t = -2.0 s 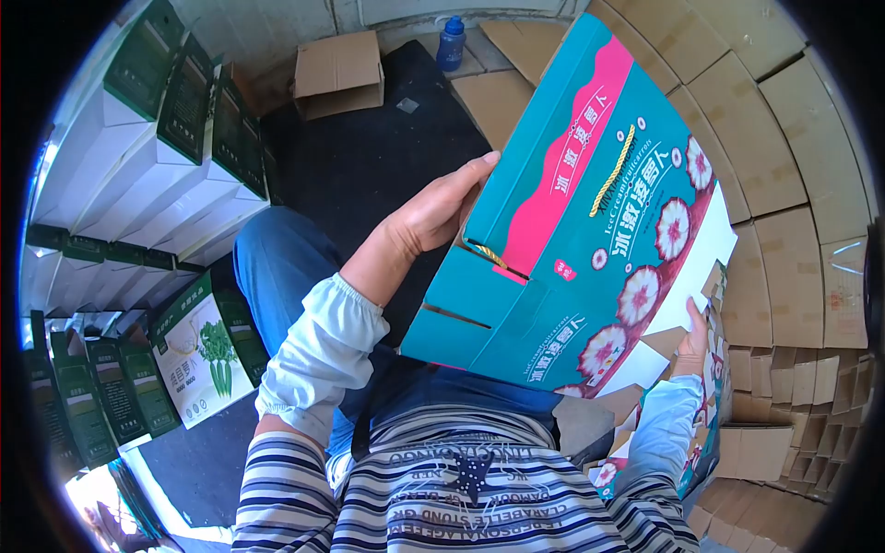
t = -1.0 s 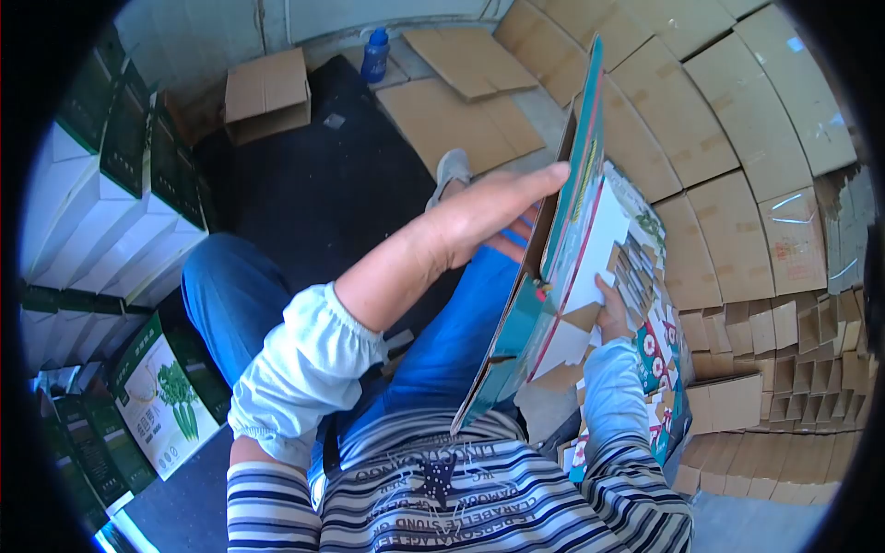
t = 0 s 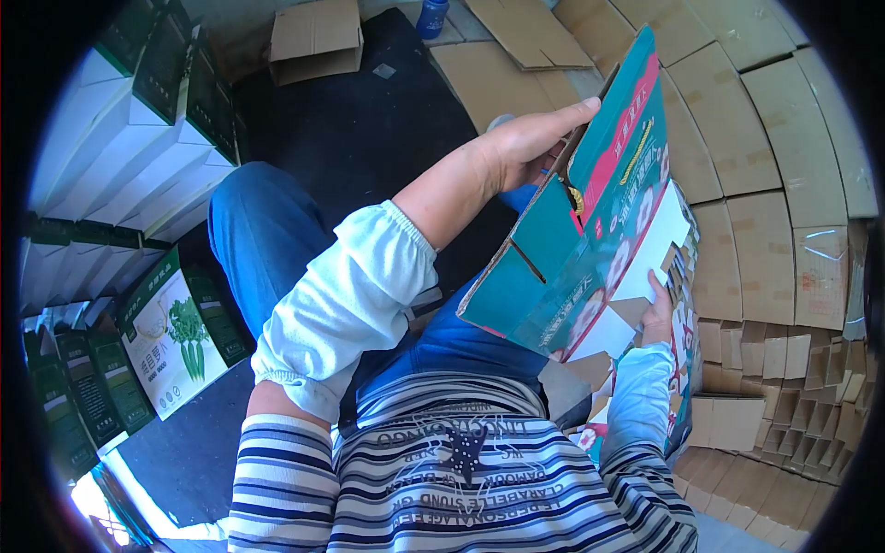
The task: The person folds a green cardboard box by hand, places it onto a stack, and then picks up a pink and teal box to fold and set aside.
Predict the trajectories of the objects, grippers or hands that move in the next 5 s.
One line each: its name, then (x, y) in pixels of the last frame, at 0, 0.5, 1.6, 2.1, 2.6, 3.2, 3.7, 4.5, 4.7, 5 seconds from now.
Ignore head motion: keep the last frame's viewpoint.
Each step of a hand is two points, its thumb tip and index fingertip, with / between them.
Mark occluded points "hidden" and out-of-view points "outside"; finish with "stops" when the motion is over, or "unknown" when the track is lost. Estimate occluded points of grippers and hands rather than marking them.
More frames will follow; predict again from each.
teal and pink flattened box: (606, 228) (592, 225) (574, 199) (562, 207) (568, 202) (571, 188) (594, 183) (484, 44) (482, 42) (487, 58)
green and white flattened box: (684, 222) (684, 222) (684, 222) (684, 222) (684, 222) (684, 222) (684, 222) (684, 222) (684, 222) (671, 173)
left hand: (596, 105)/(599, 139) (525, 175)/(532, 203) (457, 152)/(469, 167) (440, 161)/(438, 166) (433, 169)/(436, 170) (422, 167)/(423, 160) (430, 152)/(431, 139) (360, 13)/(364, 28) (384, 11)/(383, 24) (415, 1)/(417, 25)
right hand: (650, 271)/(645, 265) (656, 276)/(650, 270) (673, 274)/(669, 264) (681, 267)/(665, 251) (659, 271)/(657, 254) (669, 271)/(660, 256) (675, 271)/(664, 255) (663, 213)/(656, 209) (658, 207)/(653, 206) (680, 196)/(665, 196)

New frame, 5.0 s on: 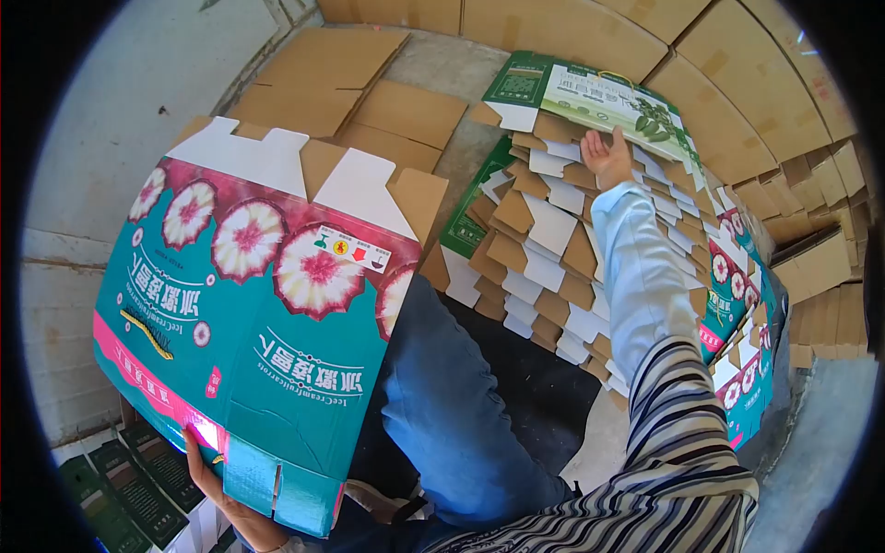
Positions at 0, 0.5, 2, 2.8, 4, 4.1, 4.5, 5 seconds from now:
teal and pink flattened box: (263, 318) (243, 316) (250, 314) (244, 336) (222, 385) (214, 389) (187, 421) (200, 427)
green and white flattened box: (588, 100) (590, 93) (579, 207) (653, 204) (577, 267) stops
left hand: (184, 431)/(204, 407) (181, 430)/(202, 409) (208, 430)/(220, 408) (226, 441)/(229, 414) (224, 423)/(226, 400) (223, 420)/(225, 397) (205, 413)/(209, 389) (207, 390)/(210, 371)
right hand: (616, 127)/(601, 137) (607, 129)/(600, 136) (614, 274)/(610, 266) (756, 305)/(727, 263) (588, 355)/(555, 363) (526, 389)/(492, 387) (392, 408)/(406, 349) (408, 444)/(420, 385)

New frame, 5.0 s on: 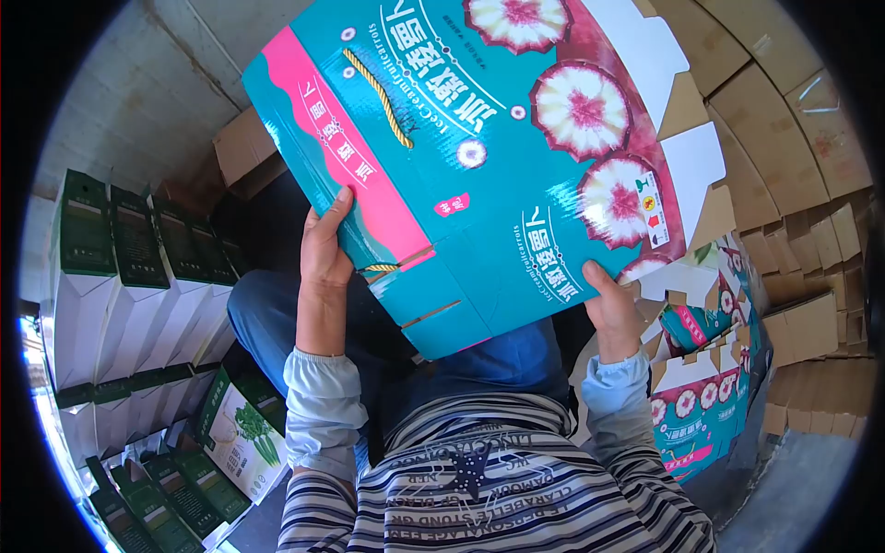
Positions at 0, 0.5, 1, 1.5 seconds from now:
teal and pink flattened box: (491, 152) (752, 261) (725, 392) (706, 387)
left hand: (342, 190)/(349, 176) (355, 178)/(385, 172) (358, 243)/(373, 234) (357, 256)/(369, 248)
right hand: (588, 267)/(599, 227) (744, 344)/(743, 332) (706, 417)/(714, 415) (671, 355)/(662, 348)

